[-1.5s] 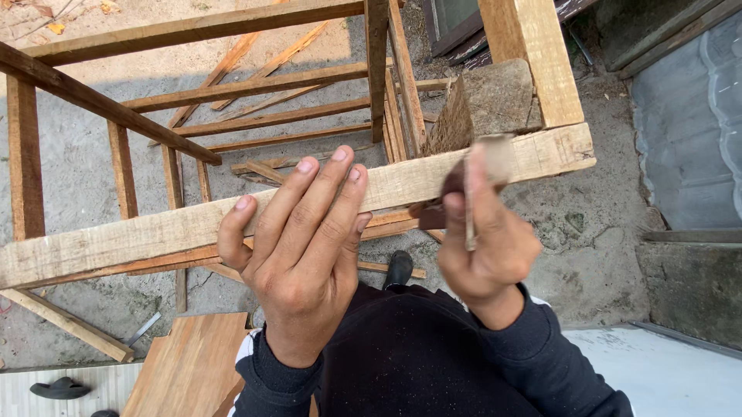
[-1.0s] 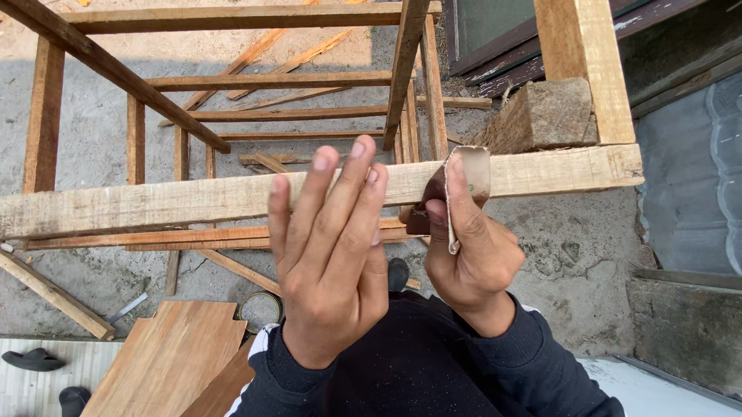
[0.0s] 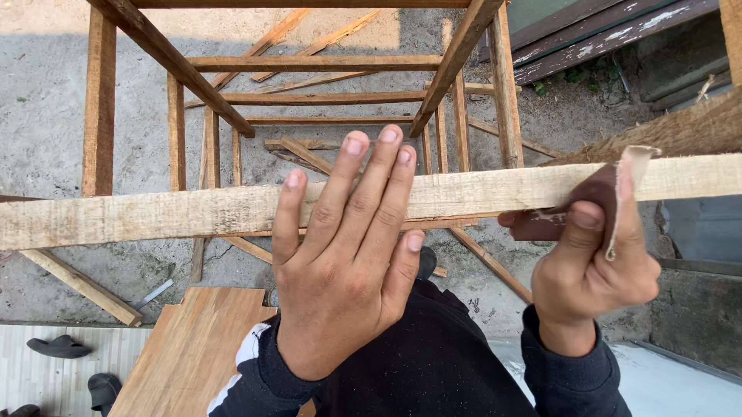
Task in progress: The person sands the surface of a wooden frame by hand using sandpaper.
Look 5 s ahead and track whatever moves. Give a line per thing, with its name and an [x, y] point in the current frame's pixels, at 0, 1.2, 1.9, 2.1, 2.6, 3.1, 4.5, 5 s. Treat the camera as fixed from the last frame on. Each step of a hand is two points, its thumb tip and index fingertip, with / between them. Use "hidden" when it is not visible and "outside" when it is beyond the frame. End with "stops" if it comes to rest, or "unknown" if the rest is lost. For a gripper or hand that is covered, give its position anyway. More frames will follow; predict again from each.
folded brown sandpaper with green lettering: [597, 195] [504, 199] [509, 212] [525, 209] [545, 167] [464, 168] [600, 183] [486, 184]
left hand: [411, 230]/[407, 154] [383, 256]/[410, 164] [398, 270]/[419, 177] [379, 234]/[382, 164] [368, 244]/[374, 172] [363, 235]/[359, 155] [397, 256]/[415, 166] [408, 265]/[413, 164]
right hand: [571, 203]/[601, 161] [502, 206]/[529, 181] [495, 222]/[528, 189] [522, 221]/[543, 188] [546, 189]/[553, 147] [452, 216]/[428, 172] [552, 219]/[544, 171] [463, 249]/[443, 203]

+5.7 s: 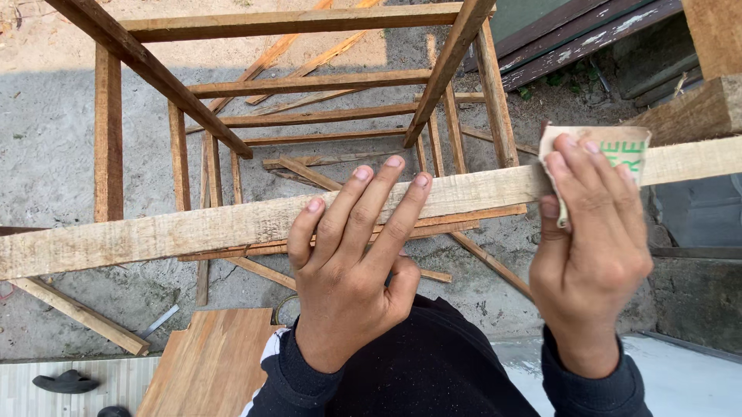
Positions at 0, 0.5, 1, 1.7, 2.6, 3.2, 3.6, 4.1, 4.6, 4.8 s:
folded brown sandpaper with green lettering: [592, 160] [501, 179] [565, 165] [646, 161] [547, 202] [460, 209] [470, 206] [461, 215] [537, 208] [462, 209]
left hand: [389, 250]/[423, 187] [398, 235]/[434, 193] [400, 233]/[434, 194] [418, 273]/[397, 205] [402, 260]/[400, 201] [395, 265]/[414, 196] [395, 262]/[412, 192] [392, 264]/[407, 191] [394, 259]/[411, 194] [403, 256]/[421, 190]
right hand: [545, 197]/[543, 166] [477, 213]/[473, 185] [519, 205]/[520, 178] [609, 203]/[613, 187] [520, 210]/[539, 190] [449, 231]/[467, 214] [458, 227]/[476, 210] [445, 229]/[460, 217] [503, 214]/[519, 197] [454, 231]/[470, 214]

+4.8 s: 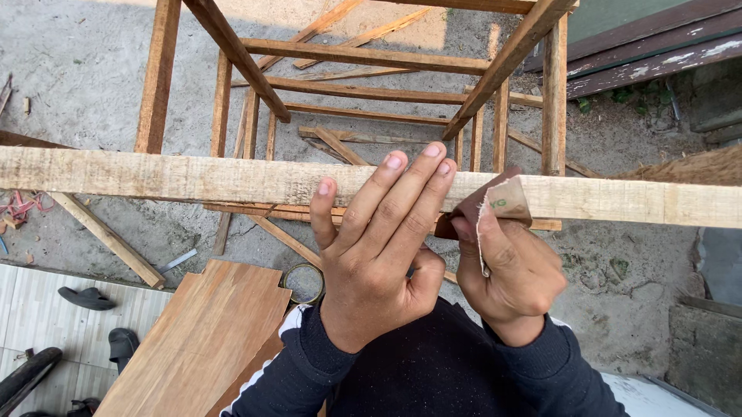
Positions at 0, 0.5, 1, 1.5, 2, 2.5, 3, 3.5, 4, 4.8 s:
folded brown sandpaper with green lettering: [487, 204] [501, 199] [518, 212] [464, 201] [449, 196] [456, 202] [408, 195] [451, 189] [546, 201] [508, 182]
left hand: [413, 237]/[447, 170] [407, 229]/[445, 167] [328, 263]/[329, 183] [310, 234]/[340, 157] [308, 224]/[339, 153] [314, 223]/[344, 155] [310, 219]/[344, 157] [344, 238]/[374, 153] [364, 229]/[388, 159] [368, 220]/[401, 158]
right hand: [473, 225]/[495, 210] [487, 218]/[505, 202] [492, 223]/[505, 205] [436, 205]/[452, 185] [426, 214]/[442, 193] [441, 211]/[449, 191] [393, 216]/[404, 196] [439, 208]/[457, 182] [514, 210]/[544, 193] [471, 207]/[502, 177]

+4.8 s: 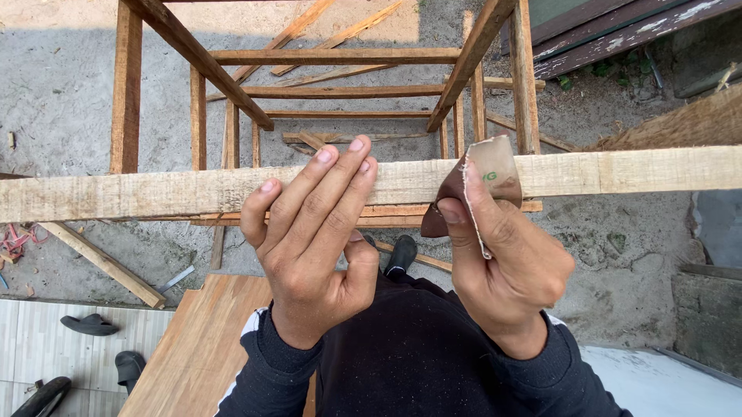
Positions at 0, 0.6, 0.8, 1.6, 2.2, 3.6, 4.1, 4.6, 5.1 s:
folded brown sandpaper with green lettering: [478, 180] [500, 195] [411, 198] [481, 193] [443, 198] [548, 205] [466, 171] [438, 174] [498, 173]
left hand: [348, 232]/[371, 169] [346, 239]/[368, 170] [346, 237]/[365, 169] [354, 259]/[361, 170] [354, 252]/[370, 172] [348, 251]/[365, 178] [363, 240]/[359, 181] [357, 235]/[354, 189] [363, 237]/[353, 185]
right hand: [446, 207]/[471, 176] [466, 202]/[485, 185] [401, 218]/[414, 197] [451, 209]/[471, 188] [433, 214]/[455, 196] [521, 215]/[531, 195] [433, 219]/[437, 186] [362, 246]/[377, 165] [445, 220]/[449, 161]

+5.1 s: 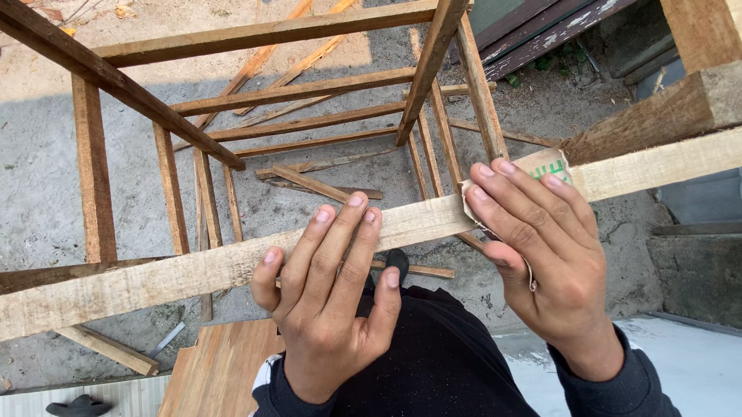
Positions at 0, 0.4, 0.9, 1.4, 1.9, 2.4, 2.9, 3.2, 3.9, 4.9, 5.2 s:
folded brown sandpaper with green lettering: [517, 188] [547, 193] [480, 186] [612, 148] [644, 151] [646, 156] outside [727, 150] [607, 161] [519, 168] [487, 169]
left hand: [394, 263]/[378, 216] [406, 271]/[392, 217] [422, 297]/[390, 216] [461, 291]/[443, 203] [544, 288]/[520, 189] [591, 253]/[578, 175] [588, 244]/[574, 177] [602, 248]/[585, 179] [535, 246]/[509, 177] [467, 248]/[447, 189] [432, 265]/[402, 197]
right hand: [474, 237]/[467, 181] [516, 234]/[505, 185] [439, 257]/[433, 199] [581, 180]/[563, 136] [616, 190]/[594, 145] [620, 213]/[598, 166] outside/[716, 129] [690, 196]/[657, 156] [558, 210]/[553, 162] [495, 207]/[484, 167] [444, 218]/[452, 165]

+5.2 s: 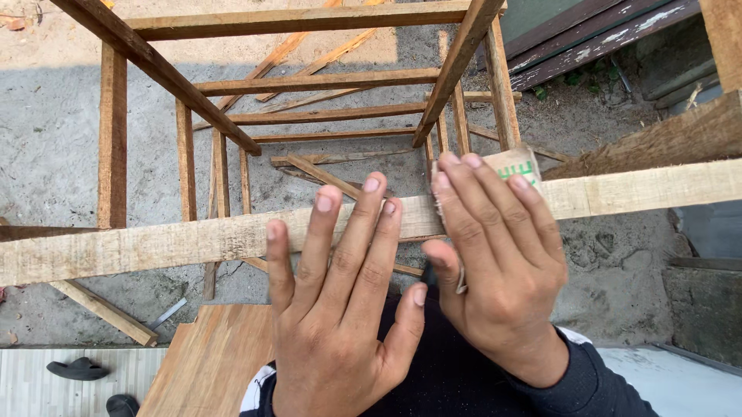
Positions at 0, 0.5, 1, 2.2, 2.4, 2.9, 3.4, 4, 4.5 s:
folded brown sandpaper with green lettering: [487, 183] [403, 197] [482, 188] [507, 231] [437, 224] [459, 229] [509, 228] [597, 217] [695, 196]
left hand: [420, 281]/[392, 206] [364, 261]/[336, 189] [371, 256]/[334, 192] [352, 283]/[367, 215] [383, 286]/[395, 211] [371, 282]/[399, 216] [375, 276]/[392, 217] [446, 273]/[446, 202] [544, 251]/[565, 187]
right hand: [435, 232]/[450, 175] [351, 257]/[359, 189] [421, 235]/[428, 183] [496, 233]/[543, 197] [405, 250]/[432, 222] [435, 252]/[466, 227] [503, 243]/[525, 217] [597, 224]/[634, 195] [696, 199]/outside

